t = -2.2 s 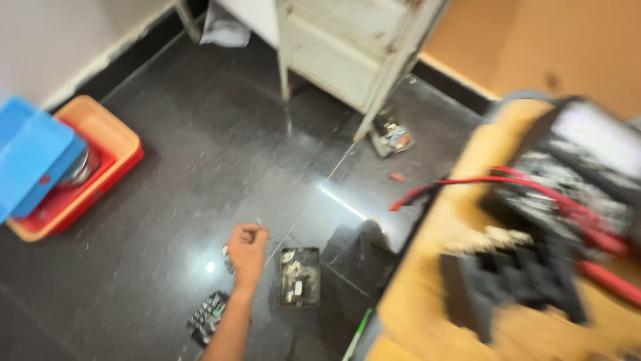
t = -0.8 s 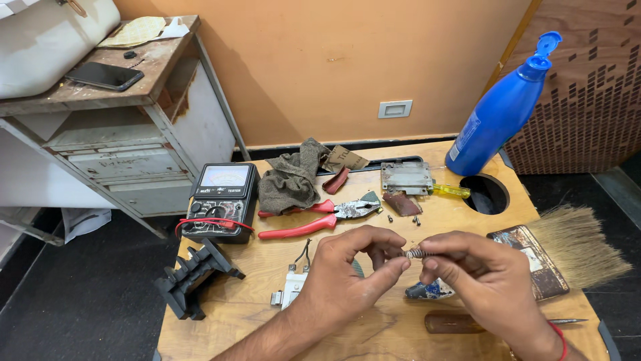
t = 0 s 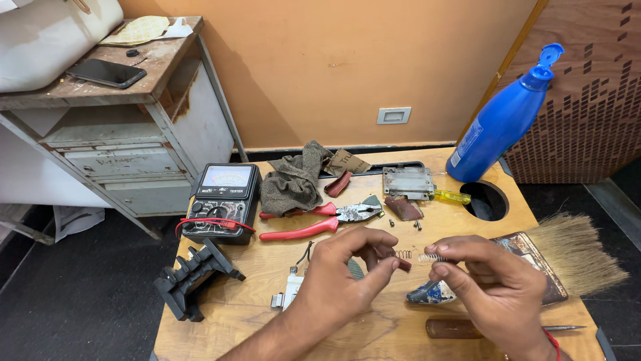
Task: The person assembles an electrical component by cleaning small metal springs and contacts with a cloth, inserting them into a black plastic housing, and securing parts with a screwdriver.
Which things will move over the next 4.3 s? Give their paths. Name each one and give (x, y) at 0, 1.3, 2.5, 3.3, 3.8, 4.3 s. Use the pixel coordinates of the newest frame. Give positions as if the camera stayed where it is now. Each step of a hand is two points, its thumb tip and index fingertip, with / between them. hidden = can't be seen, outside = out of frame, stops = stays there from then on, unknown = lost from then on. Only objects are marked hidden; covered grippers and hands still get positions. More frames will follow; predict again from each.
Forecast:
small metal coil spring: (403, 255) (446, 287) (579, 313) outside outside outside
left hand: (393, 263)/(392, 242) (441, 293)/(441, 281) (565, 325)/(570, 301) outside outside outside
right hand: (442, 267)/(441, 248) (451, 299)/(456, 283) (606, 333)/(613, 303) outside outside outside

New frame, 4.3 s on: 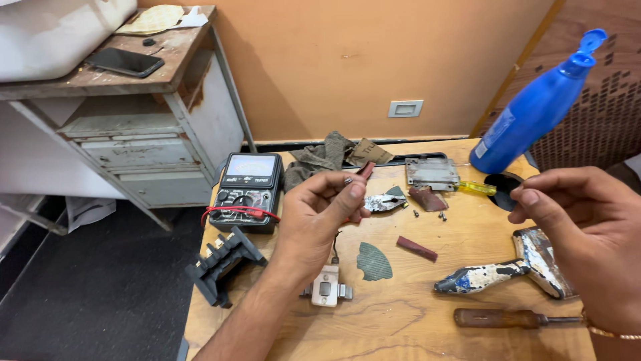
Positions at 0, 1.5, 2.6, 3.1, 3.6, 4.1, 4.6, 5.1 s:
small metal coil spring: (350, 182) (366, 211) (391, 231) (398, 242) (394, 236) (409, 247) (407, 249) (399, 255)
yellow tester screwdriver: (471, 188) (461, 191) (484, 213) (469, 219) (468, 218) (470, 246) (464, 249) (441, 272)
left hand: (356, 187)/(362, 182) (377, 221)/(382, 213) (398, 242)/(398, 223) (409, 258)/(408, 235) (409, 252)/(391, 232) (415, 266)/(398, 240) (411, 268)/(395, 245) (391, 256)/(396, 247)
right hand: (527, 194)/(531, 187) (482, 202)/(473, 183) (525, 204)/(514, 177) (516, 196)/(495, 184) (521, 200)/(498, 191) (476, 244)/(468, 230) (469, 251)/(458, 236) (439, 285)/(423, 248)

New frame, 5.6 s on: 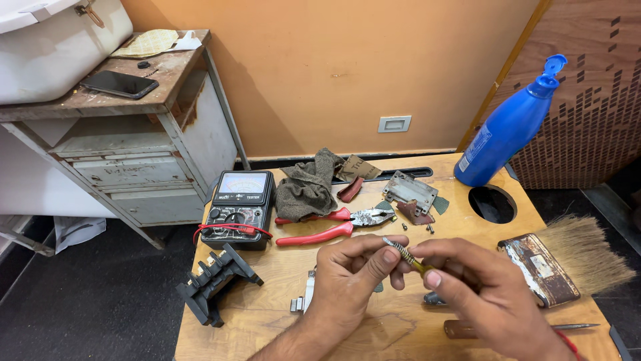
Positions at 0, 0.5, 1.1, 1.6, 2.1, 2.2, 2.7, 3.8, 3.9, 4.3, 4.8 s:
small metal coil spring: (405, 254) (406, 256) (409, 263) (413, 269) (417, 276) (418, 272) (416, 263) (413, 260) (412, 259) (414, 249) (415, 240)
yellow tester screwdriver: (427, 272) (421, 270) (435, 292) (426, 283) (429, 278) (429, 275) (418, 265) (421, 270) (422, 270) (426, 264) (431, 260)
left hand: (393, 255)/(407, 243) (394, 254)/(408, 246) (396, 261)/(413, 255) (403, 269)/(417, 260) (410, 279)/(416, 276) (411, 274)/(416, 278) (410, 259)/(414, 259) (407, 261)/(422, 258) (406, 260)/(422, 257) (403, 249)/(422, 246) (406, 237)/(423, 233)
right hand: (434, 281)/(419, 255) (429, 277)/(425, 262) (436, 277)/(429, 271) (433, 283)/(430, 267) (424, 288)/(421, 263) (425, 284)/(422, 263) (432, 269)/(419, 257) (434, 277)/(455, 248) (434, 276)/(458, 246) (438, 264)/(462, 236) (448, 256)/(465, 228)

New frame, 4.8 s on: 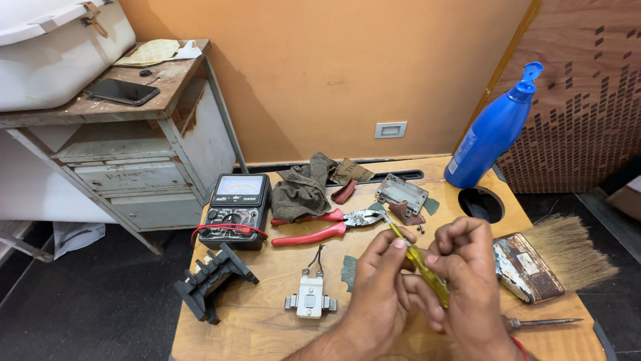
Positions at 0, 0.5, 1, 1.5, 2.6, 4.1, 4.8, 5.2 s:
small metal coil spring: (405, 244) (388, 231) (387, 236) (390, 239) (395, 238) (387, 252) (373, 249) (370, 249)
yellow tester screwdriver: (420, 263) (404, 253) (403, 261) (405, 265) (410, 266) (402, 279) (380, 282) (380, 280)
blue plastic oil bottle: (490, 135) (490, 135) (480, 131) (444, 188) (432, 192) (443, 185) (502, 124) (487, 126)
left hand: (396, 240)/(412, 237) (379, 230)/(398, 228) (375, 236)/(394, 236) (376, 237)/(399, 238) (381, 235)/(406, 240) (377, 240)/(393, 255) (358, 235)/(380, 256) (351, 232)/(379, 253)
right hand: (436, 259)/(452, 232) (483, 177)/(515, 157) (456, 157)/(494, 112) (443, 212)/(443, 152) (446, 213)/(422, 172) (447, 209)/(439, 153) (477, 142)/(519, 106) (463, 145)/(503, 111)

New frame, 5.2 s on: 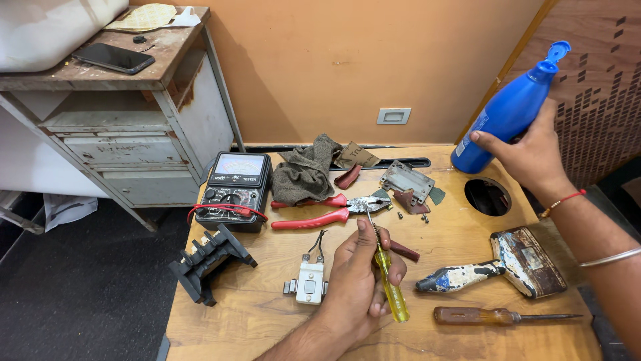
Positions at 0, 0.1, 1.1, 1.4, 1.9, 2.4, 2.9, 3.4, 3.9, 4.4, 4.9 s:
small metal coil spring: (378, 241) (378, 240) (393, 236) (401, 237) (410, 235) (411, 235) (412, 239) (413, 242) (415, 241) (415, 248) (417, 242)
yellow tester screwdriver: (387, 273) (389, 270) (423, 251) (425, 253) (435, 254) (433, 252) (428, 255) (433, 258) (434, 260) (434, 266) (435, 259)
left hand: (358, 222)/(386, 245) (359, 223)/(386, 245) (378, 226)/(403, 232) (398, 236)/(406, 233) (402, 236)/(412, 220) (408, 240)/(422, 232) (411, 238)/(420, 228) (405, 232)/(407, 236) (409, 225)/(410, 261) (421, 235)/(415, 247) (403, 232)/(420, 239)
right hand: (477, 137)/(523, 103) (476, 140)/(520, 106) (430, 271)/(427, 250) (437, 273)/(430, 252) (446, 277)/(445, 252) (445, 275)/(440, 251) (443, 277)/(441, 259) (443, 278)/(442, 260) (446, 280)/(447, 262) (444, 285)/(444, 267) (451, 280)/(448, 263)

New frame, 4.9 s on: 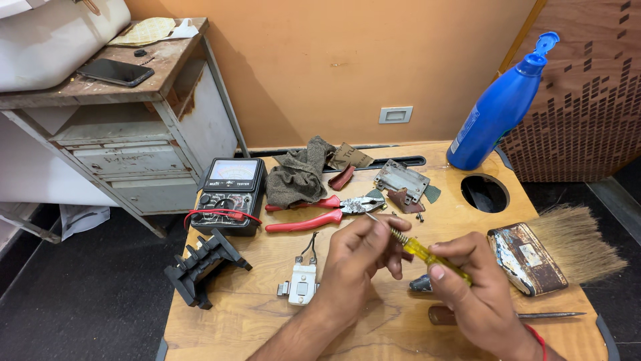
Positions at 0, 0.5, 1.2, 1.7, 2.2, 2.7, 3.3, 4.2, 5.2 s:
small metal coil spring: (398, 237) (392, 258) (395, 253) (384, 248) (394, 258) (394, 250) (393, 255) (392, 268) hidden
yellow tester screwdriver: (423, 253) (425, 267) (429, 265) (432, 262) (428, 266) (428, 259) (426, 261) (419, 270) (423, 272)
left hand: (383, 227)/(401, 234) (401, 275)/(403, 254) (406, 271)/(406, 247) (389, 251)/(386, 250) (397, 259)/(397, 254) (383, 254)/(387, 241) (390, 265)/(389, 250) (380, 275)/(390, 264) (400, 274)/(384, 274)
right hand: (438, 274)/(436, 257) (445, 278)/(438, 264) (453, 276)/(444, 264) (455, 274)/(448, 261) (446, 279)/(441, 266) (448, 272)/(441, 259) (446, 270)/(439, 261) (435, 273)/(434, 272) (443, 272)/(436, 268)

